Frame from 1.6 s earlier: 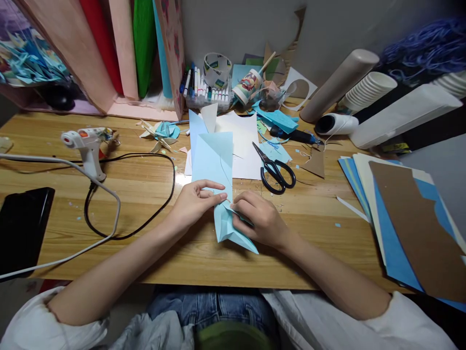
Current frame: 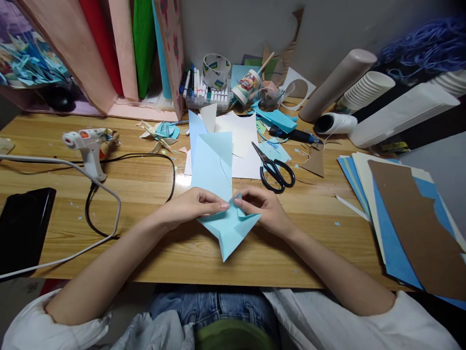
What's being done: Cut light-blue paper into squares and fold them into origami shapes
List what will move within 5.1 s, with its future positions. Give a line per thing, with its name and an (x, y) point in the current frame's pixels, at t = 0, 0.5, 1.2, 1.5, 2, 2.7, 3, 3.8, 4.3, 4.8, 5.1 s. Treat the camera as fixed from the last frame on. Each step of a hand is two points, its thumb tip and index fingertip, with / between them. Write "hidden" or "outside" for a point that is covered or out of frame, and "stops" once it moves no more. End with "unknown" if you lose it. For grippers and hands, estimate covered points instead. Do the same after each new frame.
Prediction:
light-blue folded origami paper: (229, 227) (227, 227) (230, 232) (234, 225) (232, 218) (232, 224) (232, 228) (238, 229) stops
left hand: (230, 207)/(229, 217) (233, 209)/(230, 220) (233, 211)/(234, 214) (232, 208)/(231, 219) (227, 203)/(232, 199) (231, 206)/(233, 204) (235, 212)/(230, 207) (237, 205)/(234, 209) (238, 210)/(232, 207) (239, 203)/(231, 207) (238, 205)/(230, 209)
right hand: (235, 202)/(234, 204) (230, 218)/(232, 211) (232, 209)/(229, 203) (233, 204)/(234, 200) (237, 199)/(236, 190) (235, 199)/(240, 203) (233, 201)/(237, 205) (234, 200)/(237, 206) (236, 196)/(231, 201) stops

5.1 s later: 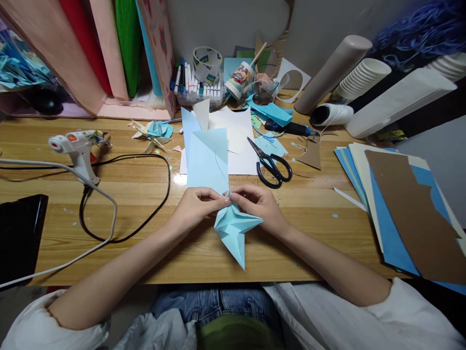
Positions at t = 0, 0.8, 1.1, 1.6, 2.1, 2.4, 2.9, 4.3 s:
light-blue folded origami paper: (235, 227) (238, 229) (235, 227) (227, 229) (228, 229) (231, 229) (230, 231) (225, 233)
left hand: (234, 203)/(226, 207) (235, 202)/(234, 209) (234, 201)/(228, 211) (233, 199)/(227, 209) (235, 200)/(230, 209) (235, 201)/(230, 209) (236, 202)/(229, 210) (236, 213)/(232, 217)

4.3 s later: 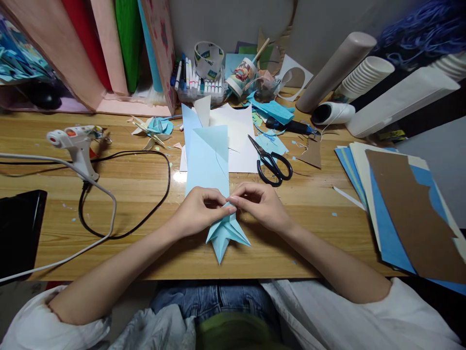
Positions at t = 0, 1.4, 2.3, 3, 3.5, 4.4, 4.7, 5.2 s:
light-blue folded origami paper: (225, 230) (234, 224) (239, 212) (229, 200) (230, 202) (232, 194) stops
left hand: (236, 210)/(231, 214) (232, 209)/(218, 226) (226, 208)/(235, 208) (216, 194)/(232, 189) (223, 200)/(231, 197) (216, 194)/(227, 194) stops
right hand: (230, 200)/(230, 204) (231, 201)/(231, 205) (242, 197)/(235, 197) (238, 202)/(233, 192) (239, 201)/(230, 196) (242, 195)/(251, 196) (243, 194)/(252, 196) (242, 195)/(255, 198)

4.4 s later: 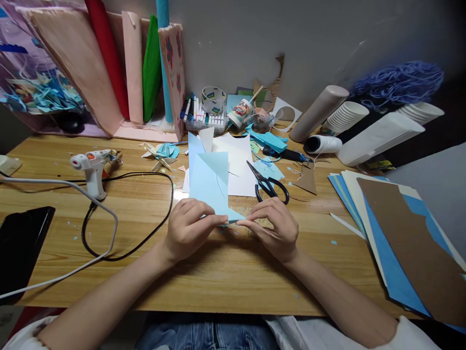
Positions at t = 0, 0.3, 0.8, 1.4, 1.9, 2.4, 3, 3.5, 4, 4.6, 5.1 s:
left hand: (217, 217)/(227, 218) (218, 219)/(226, 219) (218, 219)/(226, 220) (219, 216)/(223, 214) (214, 198)/(215, 200) (222, 210)/(229, 205) (234, 231)/(233, 208) (224, 215)/(224, 212) (232, 224)/(230, 225) (84, 192)/(79, 183) (49, 230)/(2, 225)
right hand: (242, 220)/(250, 221) (242, 218)/(251, 221) (241, 219)/(254, 223) (242, 227)/(255, 224) (252, 230)/(240, 203) (238, 216)/(244, 216) (241, 210)/(246, 212) (242, 211)/(237, 213) (236, 221)/(239, 214) (239, 212)/(242, 215) (234, 220)/(238, 218)

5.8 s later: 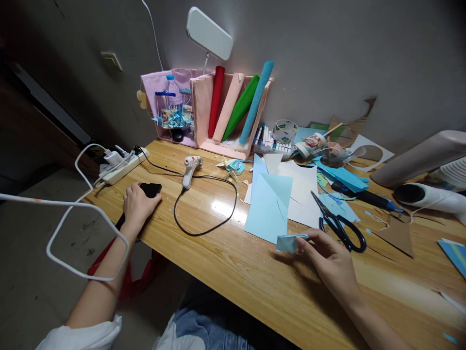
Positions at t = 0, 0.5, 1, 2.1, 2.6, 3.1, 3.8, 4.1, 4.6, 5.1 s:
light-blue folded origami paper: (288, 243) (288, 242) (288, 243) (296, 231) (296, 226) (289, 223) (292, 238) stops
left hand: (160, 195)/(140, 182) (161, 194)/(142, 183) (161, 194)/(143, 184) (308, 243)/(298, 247) (304, 227)/(293, 235) (303, 225)/(293, 235) (304, 230)/(294, 244) (302, 222)/(296, 243) (300, 219)/(296, 245) (299, 220)/(296, 247)
right hand: (296, 240)/(299, 241) (296, 240)/(299, 240) (296, 240)/(298, 241) (306, 228)/(308, 238) (309, 227)/(316, 246) (291, 237)/(294, 251) (299, 251)/(295, 245) (301, 248)/(295, 243) (300, 251)/(294, 242) (298, 251)/(293, 243)

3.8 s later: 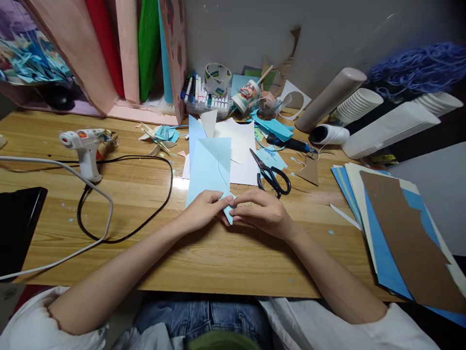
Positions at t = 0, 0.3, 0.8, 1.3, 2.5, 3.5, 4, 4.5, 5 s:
light-blue folded origami paper: (229, 209) (230, 208) (230, 209) (230, 209) (232, 198) (234, 209) (236, 204) (231, 202) (231, 204)
left hand: (238, 198)/(232, 213) (235, 191)/(233, 213) (233, 188)/(232, 215) (232, 189)/(233, 217) (242, 204)/(243, 207) (241, 206)/(242, 195) (238, 196)/(244, 193) (236, 193)/(233, 197) (239, 200)/(231, 203)
right hand: (237, 219)/(232, 215) (238, 216)/(231, 213) (236, 220)/(231, 213) (235, 220)/(230, 214) (245, 200)/(244, 199) (243, 205)/(235, 203) (241, 201)/(244, 195) (239, 198)/(241, 206) (237, 205)/(238, 215)

